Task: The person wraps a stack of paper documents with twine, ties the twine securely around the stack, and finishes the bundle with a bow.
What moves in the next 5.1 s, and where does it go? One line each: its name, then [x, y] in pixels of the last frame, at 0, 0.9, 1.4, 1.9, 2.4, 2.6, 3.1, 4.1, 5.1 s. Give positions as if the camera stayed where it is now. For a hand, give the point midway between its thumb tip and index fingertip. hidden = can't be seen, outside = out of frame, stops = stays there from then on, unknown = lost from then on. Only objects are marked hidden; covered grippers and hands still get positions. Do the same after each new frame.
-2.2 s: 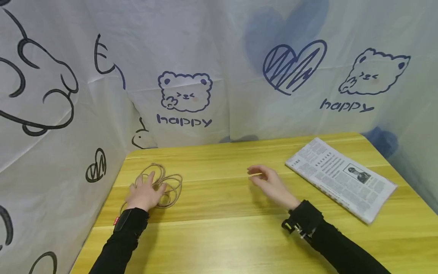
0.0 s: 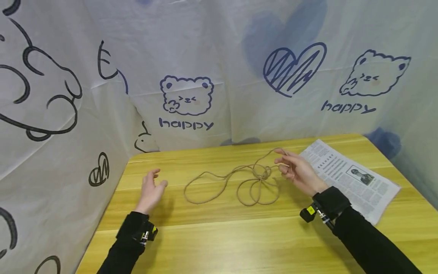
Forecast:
brown twine: [246, 179] [245, 185] [248, 177] [252, 180] [252, 179] [252, 179] [256, 180] [254, 182] [235, 180]
left hand: [167, 174] [202, 204] [158, 190] [202, 177] [218, 180] [206, 184] unknown
right hand: [273, 151] [298, 142] [306, 147] [278, 156] [277, 158] [288, 152] [259, 181] [273, 207] [296, 172]

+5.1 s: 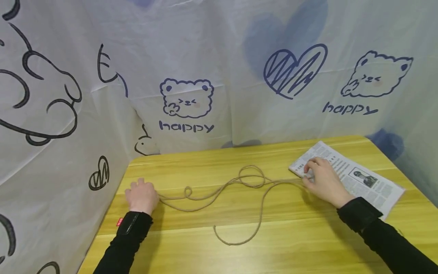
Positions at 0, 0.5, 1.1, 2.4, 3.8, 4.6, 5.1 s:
brown twine: [236, 183] [246, 182] [248, 186] [235, 180] [238, 195] [238, 195] [235, 199]
left hand: [161, 185] [232, 185] [238, 180] [169, 172] unknown
right hand: [298, 175] [261, 181] [258, 175] [294, 151] [310, 162] [291, 207] [302, 198]

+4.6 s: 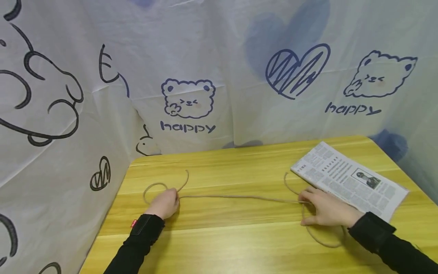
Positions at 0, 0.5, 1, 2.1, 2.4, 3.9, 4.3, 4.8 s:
brown twine: [240, 196] [236, 200] [235, 196] [235, 195] [237, 206] [239, 202] stops
left hand: [178, 197] [166, 195] [177, 195] [163, 198] [179, 194] [222, 187] stops
right hand: [293, 208] [304, 199] [286, 199] [291, 185] [289, 188] [313, 178] [320, 182] [323, 186]

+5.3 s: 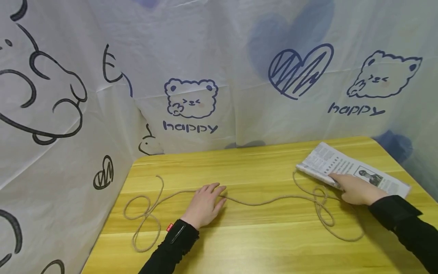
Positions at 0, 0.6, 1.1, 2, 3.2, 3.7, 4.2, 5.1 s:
stack of folded newspapers: [353, 174] [350, 160] [300, 158] [245, 168] [250, 203] [248, 185] [245, 196] [244, 198]
left hand: [224, 190] [226, 186] [233, 169] [217, 166] [208, 170] [226, 181] [218, 188] [213, 191]
right hand: [327, 181] [333, 160] [299, 157] [266, 178] [266, 187] [265, 179] [265, 191] [268, 189]

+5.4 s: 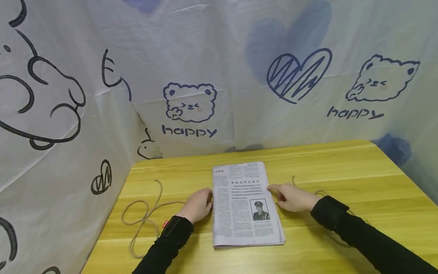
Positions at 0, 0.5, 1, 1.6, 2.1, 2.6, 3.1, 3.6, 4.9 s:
brown twine: [150, 215] [150, 215] [150, 215] [150, 215] [212, 200] [209, 201] [205, 201] [208, 201] [207, 196]
left hand: [212, 196] [214, 196] [214, 194] [212, 196] [208, 199] [199, 201] [157, 200] [152, 207] [180, 162]
right hand: [268, 192] [270, 191] [270, 190] [271, 190] [274, 193] [284, 196] [307, 199] [312, 199] [313, 197]

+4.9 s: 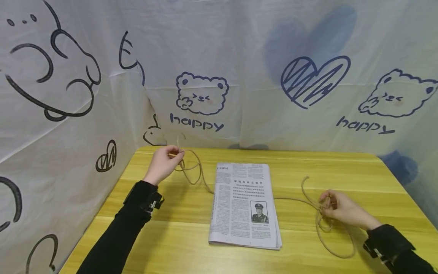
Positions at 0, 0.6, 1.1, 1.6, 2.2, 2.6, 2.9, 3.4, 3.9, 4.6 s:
brown twine: [209, 189] [272, 186] [270, 189] [269, 188] [271, 186] [290, 189] [294, 189] [292, 192] [292, 192] [267, 191]
left hand: [185, 153] [252, 162] [227, 178] [228, 185] [228, 186] [228, 186] [228, 184] [226, 181] [221, 181] [211, 180]
right hand: [313, 204] [315, 207] [313, 200] [281, 183] [297, 179] unknown

